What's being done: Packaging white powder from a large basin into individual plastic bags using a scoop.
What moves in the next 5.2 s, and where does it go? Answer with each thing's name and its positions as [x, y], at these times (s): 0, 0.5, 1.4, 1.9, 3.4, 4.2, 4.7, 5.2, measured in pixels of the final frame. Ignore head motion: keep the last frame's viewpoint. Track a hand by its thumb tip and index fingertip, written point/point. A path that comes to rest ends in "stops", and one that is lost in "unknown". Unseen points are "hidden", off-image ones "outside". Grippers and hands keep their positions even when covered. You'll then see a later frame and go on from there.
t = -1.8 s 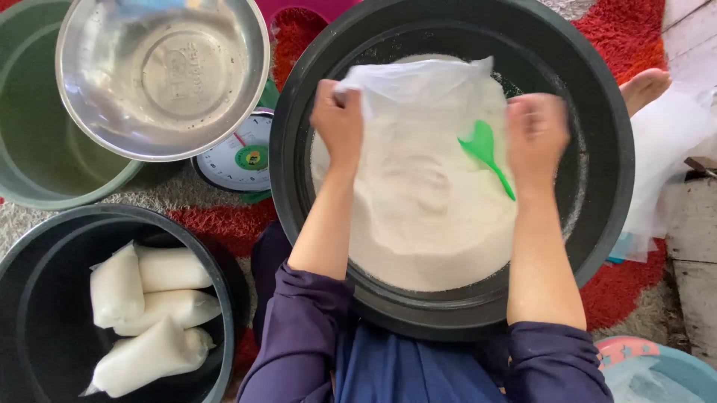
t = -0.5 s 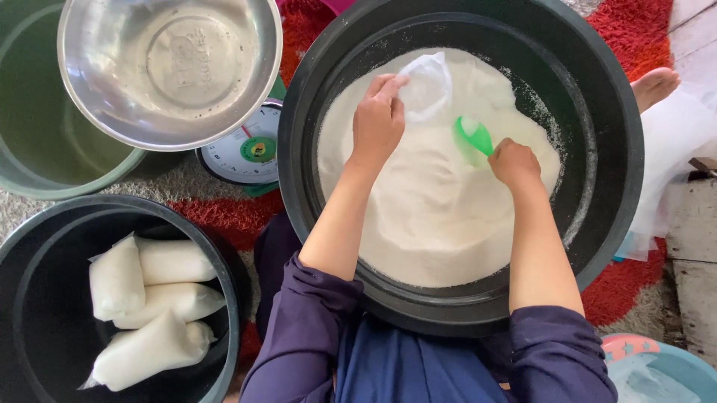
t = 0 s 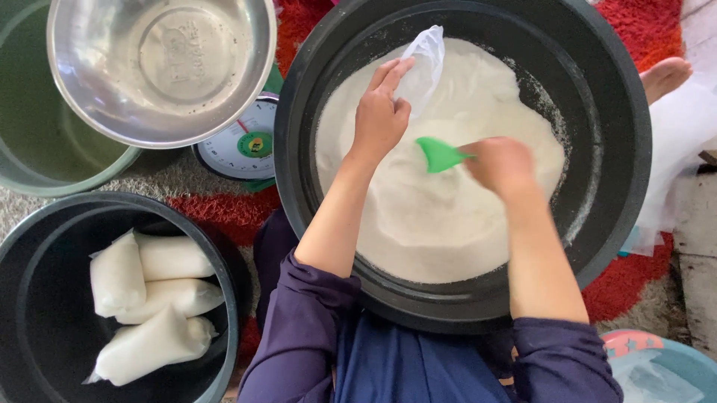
clear plastic bag: [421, 69] [432, 90] [443, 120] [442, 124] [434, 122] [436, 116] [437, 114] [439, 121]
green plastic scoop: [445, 156] [434, 181] [461, 145] [459, 138] [458, 115] [412, 178] [458, 162] [475, 108]
left hand: [395, 108]/[412, 62] [399, 120]/[424, 84] [429, 153]/[455, 107] [422, 148]/[444, 102] [407, 134]/[419, 91] [407, 135]/[422, 92] [407, 141]/[425, 91] [412, 141]/[421, 89]
right hand: [474, 165]/[465, 153] [459, 178]/[447, 172] [488, 155]/[473, 149] [483, 149]/[482, 144] [482, 150]/[479, 136] [434, 186]/[429, 181] [508, 168]/[497, 160] [514, 142]/[510, 126]

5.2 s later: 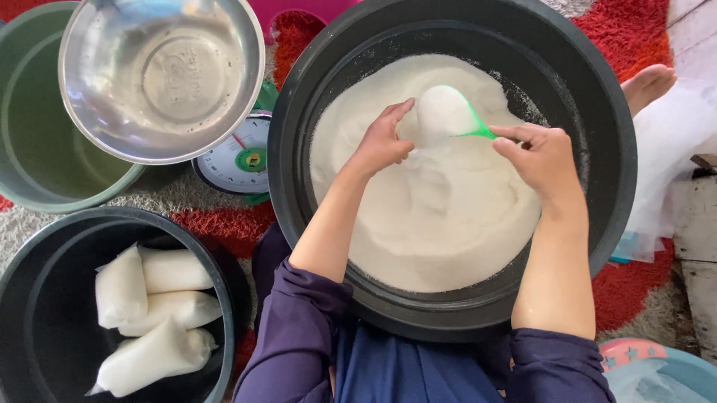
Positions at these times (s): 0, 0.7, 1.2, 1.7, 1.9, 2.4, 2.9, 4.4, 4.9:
clear plastic bag: [428, 130] [426, 131] [419, 121] [426, 122] [426, 122] [424, 128] [429, 128] [416, 127] [417, 115]
green plastic scoop: [459, 116] [453, 119] [443, 176] [411, 196] [409, 197] [464, 119] [455, 114] [385, 196] [450, 152]
left hand: [403, 149]/[411, 101] [405, 148]/[411, 101] [396, 135]/[405, 93] [398, 141]/[414, 98] [397, 141]/[414, 96] [401, 141]/[413, 98] [405, 144]/[411, 93] [388, 138]/[406, 95] [390, 138]/[407, 93]
right hand: [500, 148]/[495, 133] [483, 153]/[477, 136] [489, 191]/[480, 174] [429, 194]/[424, 192] [445, 186]/[438, 186] [513, 147]/[503, 128] [492, 145]/[489, 133] [399, 203]/[393, 196] [494, 165]/[487, 153]

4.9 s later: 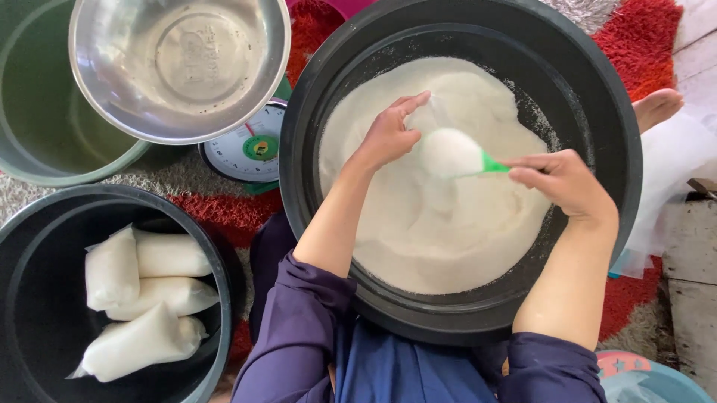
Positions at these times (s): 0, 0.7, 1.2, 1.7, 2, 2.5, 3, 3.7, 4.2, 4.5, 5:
clear plastic bag: [438, 118] [439, 130] [437, 133] [433, 129] [432, 135] [436, 135] stops
green plastic scoop: [468, 158] [478, 111] [470, 116] [486, 169] [434, 206] [522, 131] [473, 110] [484, 106] [477, 113] [477, 112] [473, 123]
left hand: [409, 139]/[430, 94] [412, 143]/[425, 96] [410, 143]/[423, 97] [415, 137]/[429, 99] [410, 144]/[425, 101] [413, 148]/[431, 101] [416, 149]/[444, 117] [424, 140]/[434, 95] stops
right hand: [512, 174]/[506, 162] [508, 148]/[507, 129] [498, 150]/[493, 134] [518, 182]/[517, 173] [470, 199]/[465, 202] [531, 155]/[538, 146] [497, 133]/[494, 130] [522, 145]/[522, 123] [519, 153]/[519, 130] [516, 156]/[518, 131] [506, 161]/[506, 138]

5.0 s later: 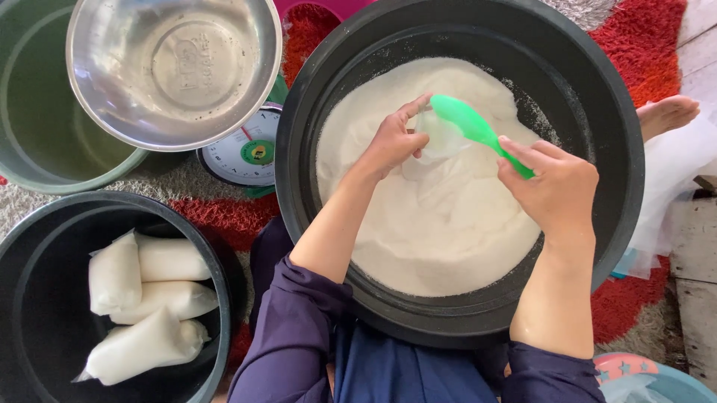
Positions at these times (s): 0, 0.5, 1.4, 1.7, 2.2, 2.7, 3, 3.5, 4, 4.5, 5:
clear plastic bag: [440, 134] [435, 126] [433, 118] [431, 133] [431, 138] [432, 138] [432, 138] [435, 133] [443, 133] [449, 137] [447, 129]
green plastic scoop: [472, 123] [447, 189] [461, 160] [475, 110] [470, 108] [472, 106] [474, 106] [475, 108] [469, 79] [497, 61] [457, 188]
right hand: [506, 162]/[506, 138] [495, 203]/[488, 184] [513, 174]/[501, 164] [522, 149]/[517, 128] [511, 148]/[511, 125] [514, 149]/[514, 126] [516, 150]/[519, 125] [507, 151]/[511, 127] [459, 133]/[476, 123] [487, 132]/[490, 132] [516, 201]/[511, 189]

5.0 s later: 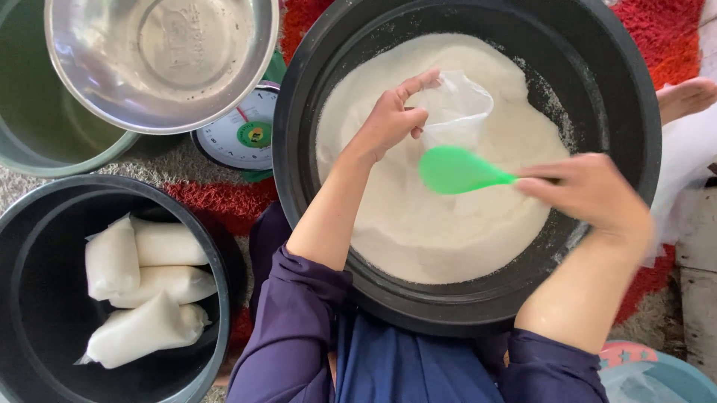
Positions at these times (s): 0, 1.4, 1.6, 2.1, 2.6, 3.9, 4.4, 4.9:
clear plastic bag: [455, 110] [455, 120] [454, 121] [456, 123] [456, 121] [436, 103] [441, 96] [446, 126]
green plastic scoop: [464, 172] [492, 86] [490, 87] [490, 88] [488, 90] [396, 170] [458, 147] [478, 80]
left hand: [419, 119]/[439, 75] [429, 125]/[446, 68] [430, 126]/[447, 67] [430, 126]/[449, 68] [430, 126]/[446, 69] [404, 111]/[418, 59] [411, 115]/[421, 60] [421, 126]/[432, 59]
right hand: [527, 187]/[522, 174] [548, 130]/[539, 115] [541, 132]/[535, 114] [535, 137]/[535, 115] [525, 141]/[532, 117] [416, 178]/[415, 172] [523, 158]/[508, 152] [524, 125]/[518, 109]

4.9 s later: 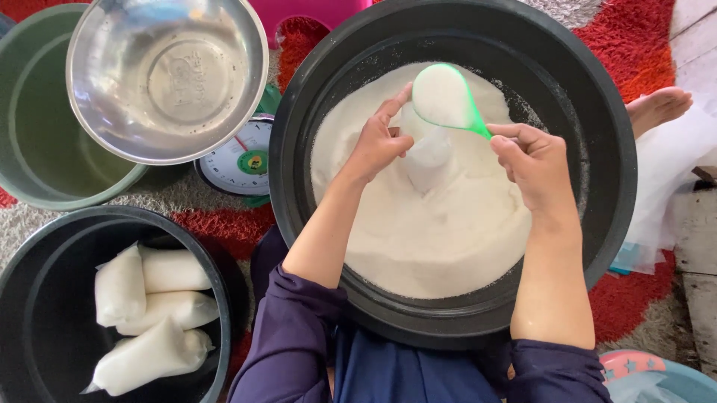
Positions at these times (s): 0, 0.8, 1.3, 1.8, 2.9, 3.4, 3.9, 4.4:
clear plastic bag: [428, 143] [427, 142] [423, 143] [423, 123] [425, 142] [427, 142] [428, 142] [427, 134]
green plastic scoop: [451, 102] [448, 104] [459, 114] [395, 179] [470, 112] [455, 100] [455, 100] [501, 86]
left hand: [405, 145]/[410, 86] [406, 144]/[411, 83] [396, 132]/[402, 84] [398, 136]/[407, 85] [404, 144]/[414, 90] stops
right hand: [496, 139]/[489, 125] [481, 149]/[481, 135] [507, 160]/[505, 137] [422, 193]/[420, 183] [528, 150]/[516, 136] [497, 147]/[494, 130] [490, 151]/[491, 129] [513, 133]/[526, 110]

